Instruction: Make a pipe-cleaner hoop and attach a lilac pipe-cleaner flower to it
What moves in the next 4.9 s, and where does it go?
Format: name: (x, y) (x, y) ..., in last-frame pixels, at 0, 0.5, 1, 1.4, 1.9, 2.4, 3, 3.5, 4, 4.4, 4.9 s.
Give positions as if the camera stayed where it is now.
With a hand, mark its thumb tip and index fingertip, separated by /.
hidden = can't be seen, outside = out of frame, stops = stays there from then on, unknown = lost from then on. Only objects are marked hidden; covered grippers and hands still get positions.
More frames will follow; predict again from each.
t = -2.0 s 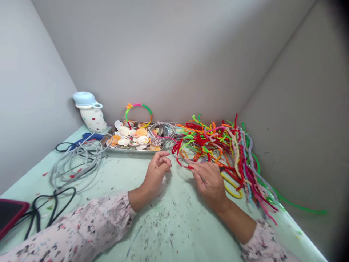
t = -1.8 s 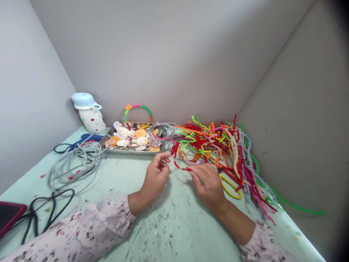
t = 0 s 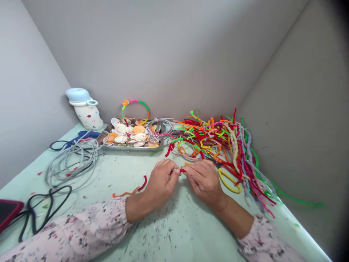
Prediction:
left hand: (178, 169)/(178, 176) (179, 168)/(181, 175) (177, 167)/(182, 165) (180, 170)/(182, 168) (180, 171)/(180, 171) (180, 172)/(179, 173) (182, 172)/(176, 176) (181, 170)/(179, 172) (180, 170)/(176, 174) (178, 167)/(175, 170) (176, 163)/(172, 169)

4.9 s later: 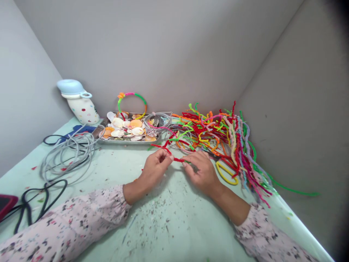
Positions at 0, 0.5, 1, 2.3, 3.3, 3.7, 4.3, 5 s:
left hand: (173, 156)/(170, 161) (173, 157)/(169, 163) (174, 163)/(172, 167) (175, 163)/(179, 159) (176, 162)/(178, 161) (176, 161)/(178, 158) (177, 161)/(178, 161) (175, 161)/(178, 162)
right hand: (185, 163)/(180, 161) (186, 165)/(180, 161) (180, 168)/(177, 167) (183, 165)/(178, 161) stops

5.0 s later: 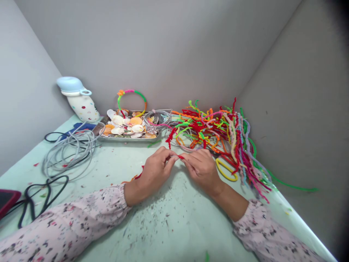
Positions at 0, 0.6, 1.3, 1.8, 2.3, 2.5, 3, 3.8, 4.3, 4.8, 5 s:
left hand: (175, 158)/(177, 158) (176, 157)/(177, 160) (177, 154)/(174, 164) (172, 153)/(175, 152) (177, 159)/(177, 157) (177, 159)/(177, 158) (176, 159)/(176, 161) (178, 160)/(175, 162) (176, 159)/(173, 162) stops

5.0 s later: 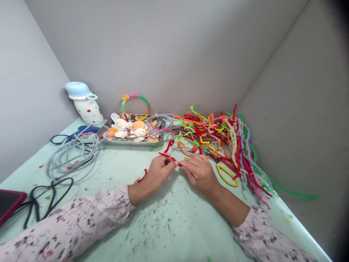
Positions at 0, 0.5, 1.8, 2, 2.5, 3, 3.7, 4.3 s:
left hand: (176, 162)/(175, 169) (175, 161)/(172, 167) (176, 162)/(180, 162) (176, 162)/(179, 163) (176, 162)/(180, 162) (176, 162)/(179, 162) (176, 161)/(178, 164) (176, 161)/(175, 168)

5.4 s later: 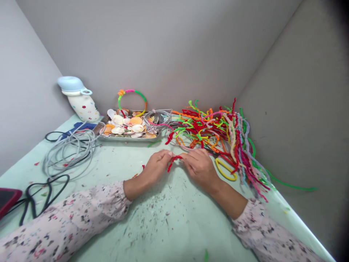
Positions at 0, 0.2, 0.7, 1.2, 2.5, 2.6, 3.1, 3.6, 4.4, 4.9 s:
left hand: (173, 152)/(173, 163) (170, 153)/(176, 152) (173, 157)/(177, 154) (173, 158)/(176, 157) (177, 160)/(173, 163) (178, 159)/(173, 162) (174, 157)/(171, 163) (173, 156)/(175, 155) (173, 157)/(178, 155) (173, 157)/(178, 155)

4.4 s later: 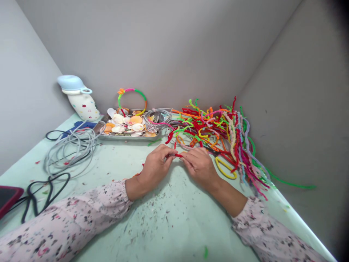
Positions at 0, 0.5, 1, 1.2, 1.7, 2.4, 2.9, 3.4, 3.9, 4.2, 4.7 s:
left hand: (173, 156)/(178, 153) (173, 155)/(178, 153) (174, 155)/(177, 154) (173, 155)/(176, 155) (175, 154)/(177, 156) (174, 154)/(175, 160) (174, 154)/(174, 161) (173, 154)/(172, 162) (174, 156)/(171, 161) (176, 155)/(170, 162) (172, 158)/(176, 153)

